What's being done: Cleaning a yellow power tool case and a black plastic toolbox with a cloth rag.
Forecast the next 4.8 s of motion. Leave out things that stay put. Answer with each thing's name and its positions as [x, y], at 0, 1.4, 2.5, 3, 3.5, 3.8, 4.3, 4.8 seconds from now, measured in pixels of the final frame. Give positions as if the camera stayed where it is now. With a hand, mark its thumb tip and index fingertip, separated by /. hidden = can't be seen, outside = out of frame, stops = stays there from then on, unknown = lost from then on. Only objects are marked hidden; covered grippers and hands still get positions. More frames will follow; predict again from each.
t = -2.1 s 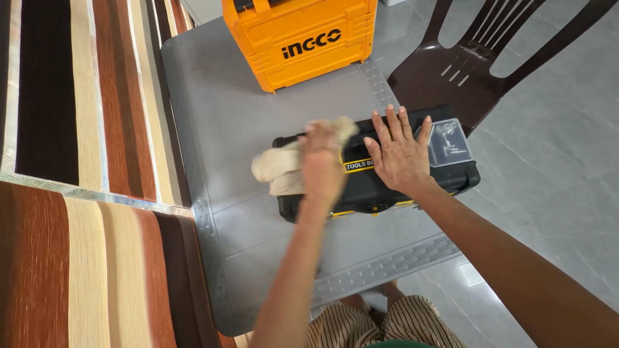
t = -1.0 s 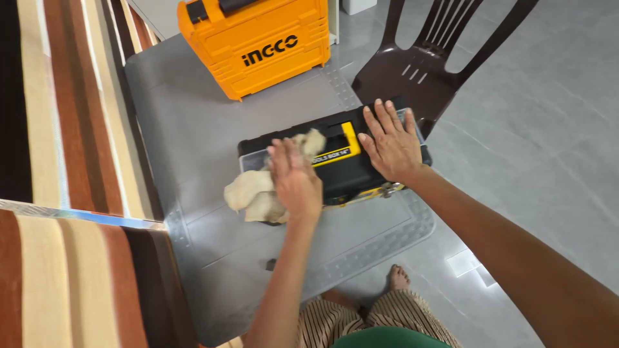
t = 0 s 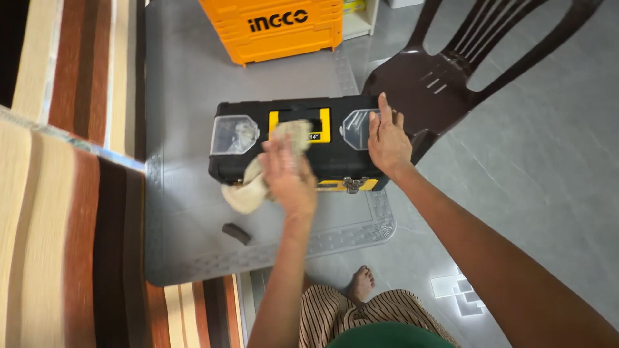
beige cloth rag: [266, 166] [258, 195] [310, 163] [316, 131] [333, 155] [333, 162] [316, 169] [328, 159]
black and yellow plastic toolbox: [300, 143] [304, 144] [300, 144] [294, 144] [297, 149] [293, 152] [286, 143] [285, 141]
left hand: [299, 156]/[285, 134] [229, 156]/[204, 150] [299, 146]/[297, 111] [321, 120]/[315, 96] [345, 111]/[348, 78] [355, 101]/[360, 80] [367, 128]/[385, 119] [367, 111]/[380, 99]
right hand: [372, 116]/[384, 95] [376, 111]/[382, 96] [374, 102]/[376, 88] [369, 102]/[371, 87] [376, 105]/[380, 92] [388, 108]/[382, 123] [404, 113]/[384, 120] [404, 103]/[382, 112]

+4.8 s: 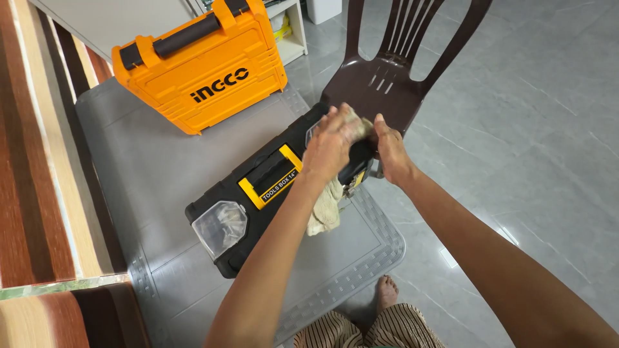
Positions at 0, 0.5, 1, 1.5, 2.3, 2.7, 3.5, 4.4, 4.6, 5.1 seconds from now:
beige cloth rag: [329, 193] [297, 191] [297, 178] [294, 179] stops
black and yellow plastic toolbox: [279, 189] [281, 183] [295, 174] stops
left hand: [349, 135]/[357, 121] [270, 149]/[277, 133] [295, 164]/[301, 141] [296, 160]/[296, 139] [295, 159]/[293, 140] [296, 161]/[292, 142] stops
right hand: [380, 116]/[361, 129] [372, 153]/[371, 150] [362, 195]/[364, 178] [363, 194]/[368, 186] [366, 186]/[365, 185] [370, 186]/[364, 180] [366, 188]/[367, 191] [366, 177]/[364, 174] [366, 183]/[364, 176] [367, 182]/[364, 175]

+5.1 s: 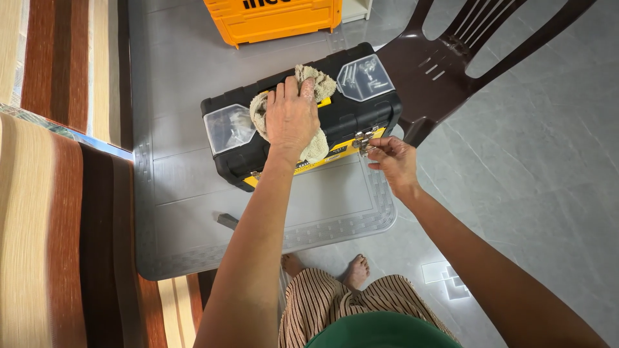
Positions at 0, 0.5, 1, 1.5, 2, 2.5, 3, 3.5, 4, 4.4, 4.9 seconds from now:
right hand: [370, 150]/[369, 143] [370, 143]/[370, 139] [368, 135]/[372, 134] [371, 134]/[374, 133] [370, 138]/[374, 141] [367, 150]/[364, 154] [365, 159]/[367, 156] [362, 162]/[390, 114] [362, 158]/[387, 118] [362, 158]/[389, 120] [358, 166]/[394, 130]

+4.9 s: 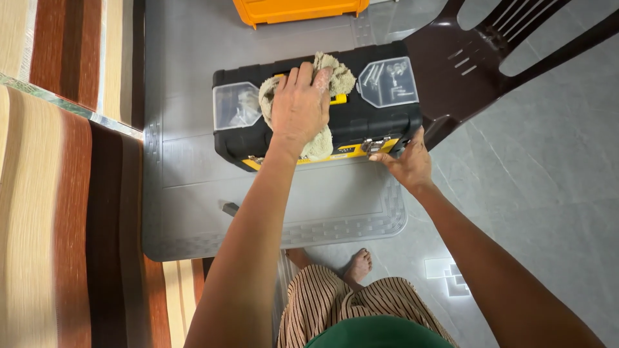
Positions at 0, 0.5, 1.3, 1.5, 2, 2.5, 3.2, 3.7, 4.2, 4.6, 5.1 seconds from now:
beige cloth rag: [308, 104] [306, 101] [262, 109] [242, 113] [212, 176] [203, 171] stops
black and yellow plastic toolbox: [316, 105] [313, 104] [323, 108] [332, 107] [332, 106] [328, 105] stops
left hand: [325, 94]/[329, 72] [324, 92]/[326, 69] [244, 107]/[243, 66] [227, 118]/[220, 75] [205, 152]/[207, 142] [277, 172]/[275, 167] [287, 178]/[284, 176] [281, 171]/[281, 174] [280, 166]/[281, 177] [281, 171]/[282, 175] [277, 159]/[272, 156]
right hand: [368, 162]/[409, 126] [374, 154]/[401, 126] [320, 93]/[312, 69] [306, 97]/[313, 69] [300, 93]/[310, 58] [293, 94]/[309, 59] stops

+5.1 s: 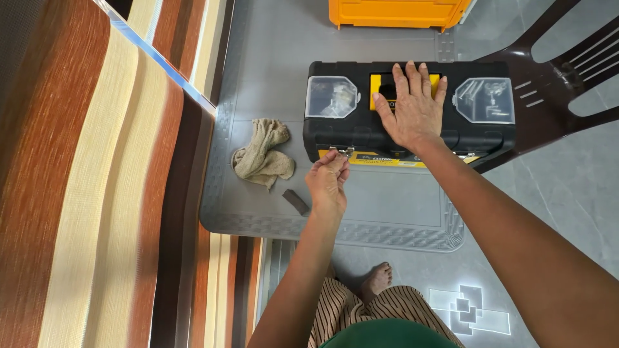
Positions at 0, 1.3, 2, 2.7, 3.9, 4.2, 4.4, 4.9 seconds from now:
black and yellow plastic toolbox: [409, 113] [407, 111] [406, 96] [401, 100] [405, 99] [409, 97] [412, 98] [413, 102]
small dark grey block: [295, 201] [295, 201] [295, 201] [295, 201] [317, 176] [335, 177] [336, 180] [330, 183]
left hand: [341, 156]/[336, 152] [339, 166]/[333, 171] [343, 164]/[336, 174] [295, 176]/[284, 176] [303, 146]/[316, 156] [330, 147]/[334, 153] [329, 149]/[331, 154] [328, 139]/[338, 158]

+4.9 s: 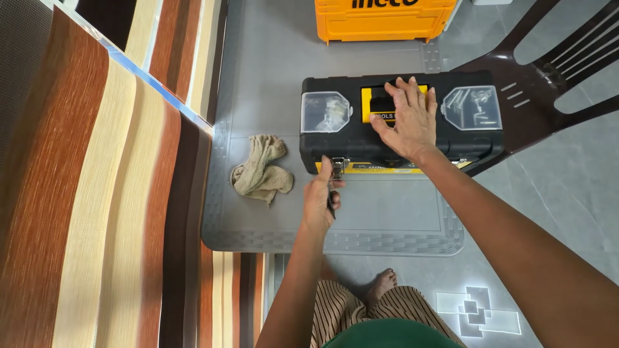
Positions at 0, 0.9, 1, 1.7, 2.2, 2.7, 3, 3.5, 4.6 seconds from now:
small dark grey block: [332, 203] [331, 216] [332, 215] hidden hidden hidden hidden hidden [363, 204]
left hand: [325, 158]/[336, 175] [326, 185]/[327, 186] [327, 184]/[327, 187] [419, 123]/[407, 110] [421, 122]/[419, 102] [417, 121]/[416, 101] [416, 121]/[414, 101] [414, 118]/[414, 100] [359, 168]/[359, 170]
right hand: [371, 119]/[388, 86] [376, 125]/[385, 93] [380, 126]/[387, 98] [428, 180]/[435, 171] [422, 171]/[416, 172] [428, 155]/[416, 164] [432, 159]/[421, 163] [415, 171]/[416, 172] [386, 164]/[383, 164]

